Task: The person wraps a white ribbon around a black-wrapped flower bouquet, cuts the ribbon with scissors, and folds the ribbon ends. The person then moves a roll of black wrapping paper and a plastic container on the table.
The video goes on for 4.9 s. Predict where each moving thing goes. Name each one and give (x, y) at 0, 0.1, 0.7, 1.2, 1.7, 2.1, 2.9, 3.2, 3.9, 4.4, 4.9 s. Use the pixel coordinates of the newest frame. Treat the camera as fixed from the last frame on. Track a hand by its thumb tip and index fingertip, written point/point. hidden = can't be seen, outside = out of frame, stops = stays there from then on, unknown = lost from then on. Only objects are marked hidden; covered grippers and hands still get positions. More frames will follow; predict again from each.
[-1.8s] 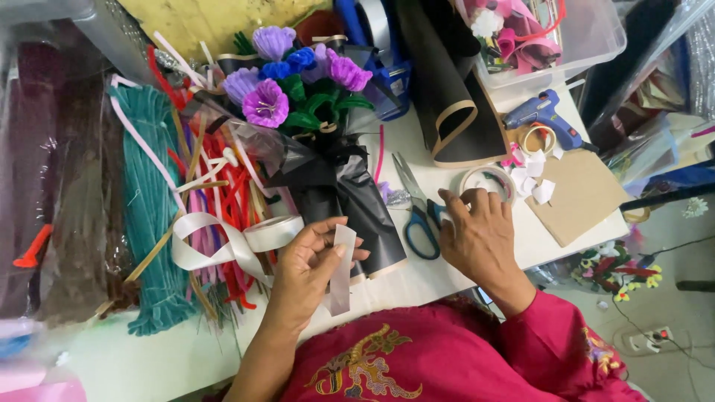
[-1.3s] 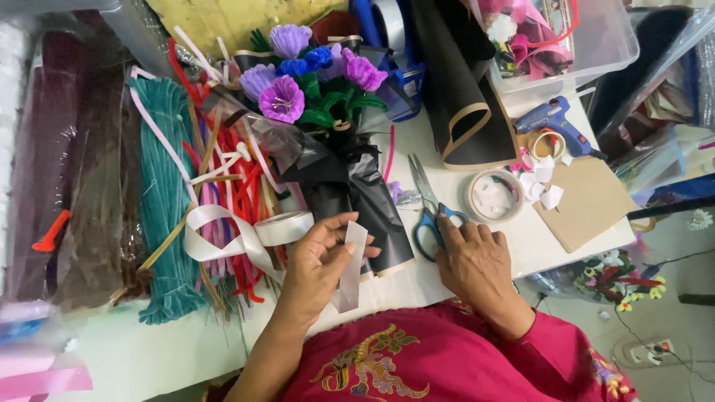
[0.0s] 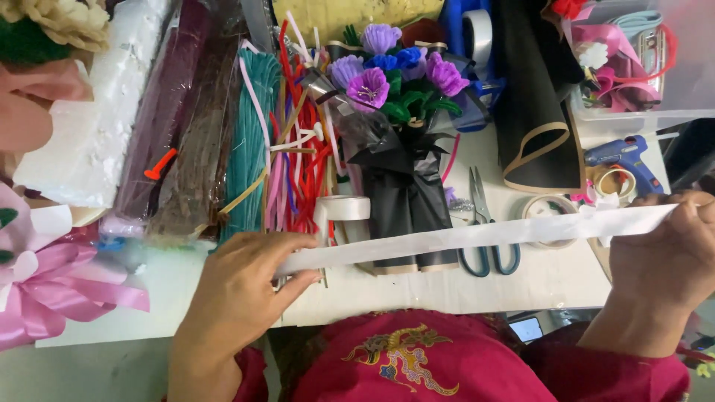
white satin ribbon: (475, 236) (473, 233) (456, 239) (343, 258) (323, 219) (317, 253) (393, 221) (377, 209) (393, 179) (361, 175) (397, 136)
left hand: (314, 275)/(314, 243) (297, 265)/(290, 244) (320, 242)/(304, 241) (330, 245)/(326, 282) (249, 208)/(259, 242) (283, 249)/(282, 273) (372, 228)/(395, 173) (321, 187)/(350, 159) (351, 176)/(376, 182) (345, 189)/(367, 188) (366, 245)/(389, 246)
right hand: (671, 207)/(673, 216) (681, 200)/(671, 204) (641, 203)/(637, 201) (404, 221)/(385, 198) (440, 265)/(431, 279) (390, 212)/(349, 193) (402, 220)/(406, 242) (425, 235)/(433, 252) (439, 220)/(425, 232) (384, 199)/(375, 209) (466, 64)/(455, 54)

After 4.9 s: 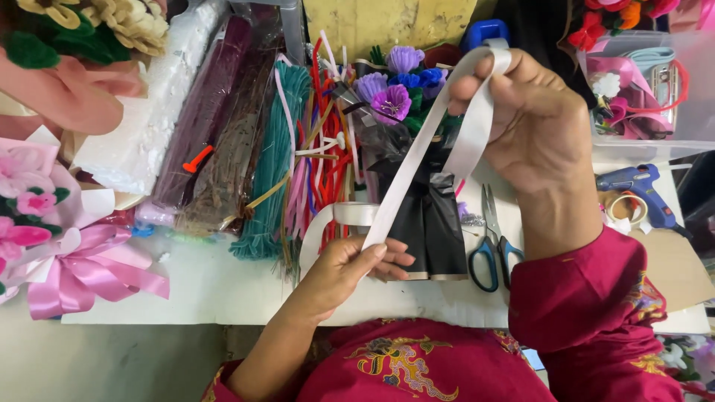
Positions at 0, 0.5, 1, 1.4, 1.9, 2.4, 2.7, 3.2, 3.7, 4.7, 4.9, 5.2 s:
white satin ribbon: (422, 145) (400, 197) (381, 224) (363, 234) (390, 226) (403, 206) (388, 212) (387, 218) (391, 218) (376, 220) (367, 221) (367, 221)
left hand: (384, 247)/(405, 250) (383, 230)/(418, 236) (373, 229)/(397, 237) (390, 224)/(405, 230) (379, 231)/(375, 256) (380, 228)/(391, 238) (370, 211)/(390, 222) (385, 221)/(396, 240) (387, 224)/(404, 234) (382, 230)/(402, 232) stops
right hand: (491, 83)/(482, 74) (392, 224)/(381, 224) (390, 263)/(384, 265) (393, 271)/(382, 265) (391, 241)/(402, 255) (428, 209)/(404, 208) (405, 225)/(398, 237) (385, 201)/(371, 202) (385, 189)/(376, 188) (403, 199)/(395, 184) (405, 202)/(396, 187) (405, 204)/(392, 198)

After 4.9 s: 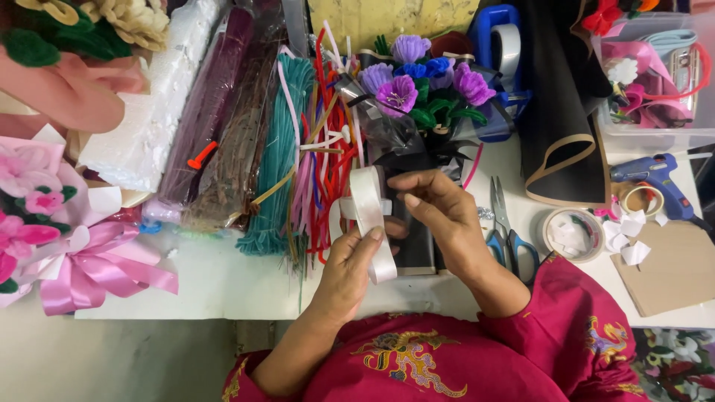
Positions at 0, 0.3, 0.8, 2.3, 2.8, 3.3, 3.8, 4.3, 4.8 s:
white satin ribbon: (370, 218) (369, 218) (359, 212) (389, 232) (393, 238) (390, 234) (387, 233) (356, 247) (328, 269)
left hand: (379, 225)/(401, 227) (379, 229)/(403, 229) (390, 222)/(409, 202) (377, 262)/(369, 222) (380, 247)/(373, 236) (374, 241)/(374, 229) (378, 255)/(363, 224) (326, 275)/(317, 246) (290, 294)/(285, 288)
right hand: (408, 198)/(399, 183) (408, 201)/(395, 195) (381, 245)/(379, 248) (428, 227)/(435, 229) (420, 230)/(422, 228) (418, 233)/(406, 224) (419, 235)/(424, 231) (390, 244)/(391, 245) (357, 258)/(372, 262)

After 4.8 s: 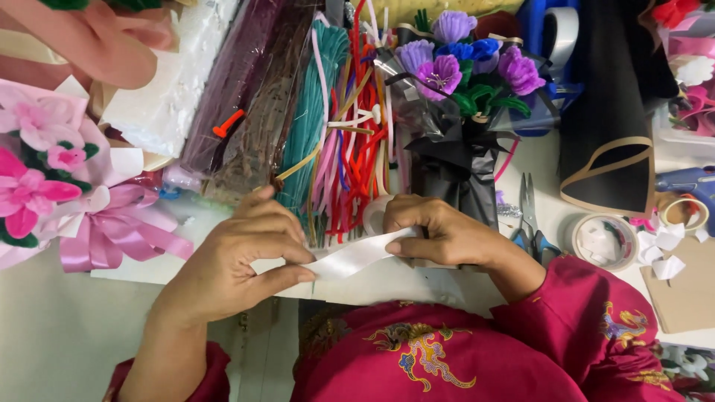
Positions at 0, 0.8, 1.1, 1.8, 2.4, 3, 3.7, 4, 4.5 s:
white satin ribbon: (355, 256) (364, 257) (373, 261) (373, 268) (375, 274) (371, 278) (355, 234) (353, 243) (349, 253)
left hand: (315, 278)/(310, 271) (321, 288)/(315, 256) (363, 245)/(369, 217) (376, 243)/(382, 261) (387, 262)/(381, 280) (383, 266)/(373, 290) (330, 235)/(320, 261) (321, 244)/(312, 273) (315, 266)/(285, 282)
right hand: (385, 247)/(399, 253) (393, 252)/(406, 252) (391, 256)/(391, 260) (402, 258)/(394, 262) (402, 257)/(395, 259) (400, 258)/(398, 262) (402, 252)/(390, 233) (396, 250)/(388, 226) (394, 245)/(402, 214)

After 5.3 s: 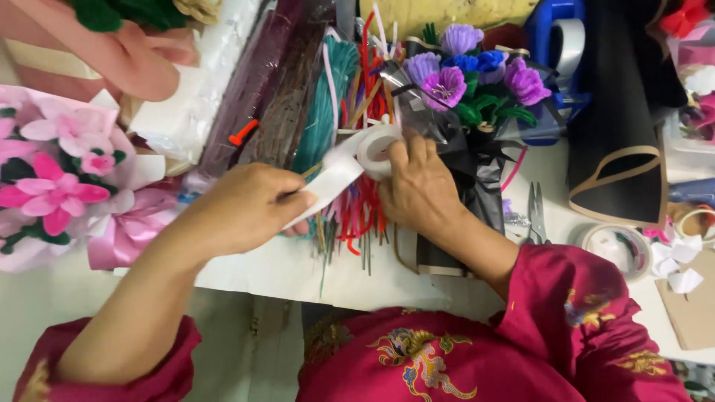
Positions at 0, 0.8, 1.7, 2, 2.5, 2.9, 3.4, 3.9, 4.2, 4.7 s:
white satin ribbon: (326, 186) (345, 224) (354, 224) (346, 202) (350, 206) (365, 212) (352, 228) (340, 245) (339, 246) (340, 263)
left hand: (309, 197)/(296, 226) (342, 227)/(337, 239) (328, 247)/(327, 263) (319, 226)/(310, 237) (338, 232)/(334, 236) (334, 238)/(334, 241) (335, 240)/(335, 242) (338, 261)/(340, 240) (340, 262)/(340, 240) (332, 240)/(340, 251)
right hand: (388, 178)/(397, 155) (351, 228)/(322, 201) (381, 183)/(369, 171) (383, 184)/(361, 172) (394, 172)/(372, 165) (387, 180)/(367, 187) (357, 256)/(355, 226) (357, 233)/(362, 232) (360, 231)/(370, 233) (356, 231)/(368, 230)

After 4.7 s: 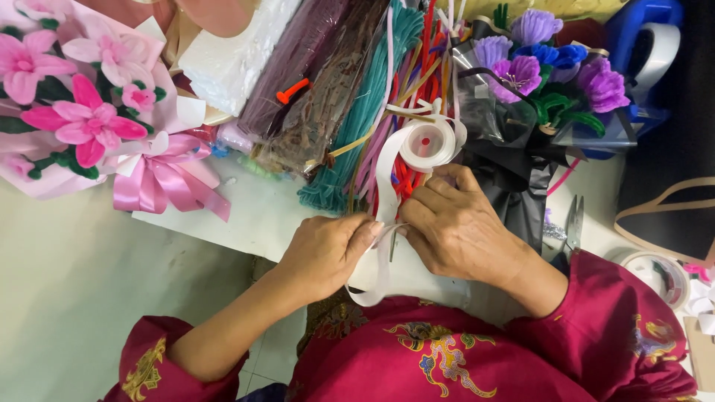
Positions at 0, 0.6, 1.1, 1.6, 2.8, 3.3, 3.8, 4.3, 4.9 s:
white satin ribbon: (378, 251) (373, 240) (374, 239) (381, 227) (383, 218) (381, 219) (374, 226) (373, 229) (353, 264)
left hand: (373, 225)/(376, 237) (361, 232)/(376, 214) (360, 241)/(373, 224) (382, 237)/(379, 224) (363, 234)/(367, 233) (359, 238)/(362, 236) (360, 238)/(362, 231) (359, 244)/(367, 234) (360, 230)/(369, 230)
right hand: (401, 221)/(414, 222) (404, 224)/(406, 220) (398, 214)/(400, 215) (397, 215)/(400, 219) (412, 207)/(405, 205) (405, 206)/(402, 201) (372, 235)/(373, 216) (372, 240)/(373, 224) (381, 231)/(381, 226)

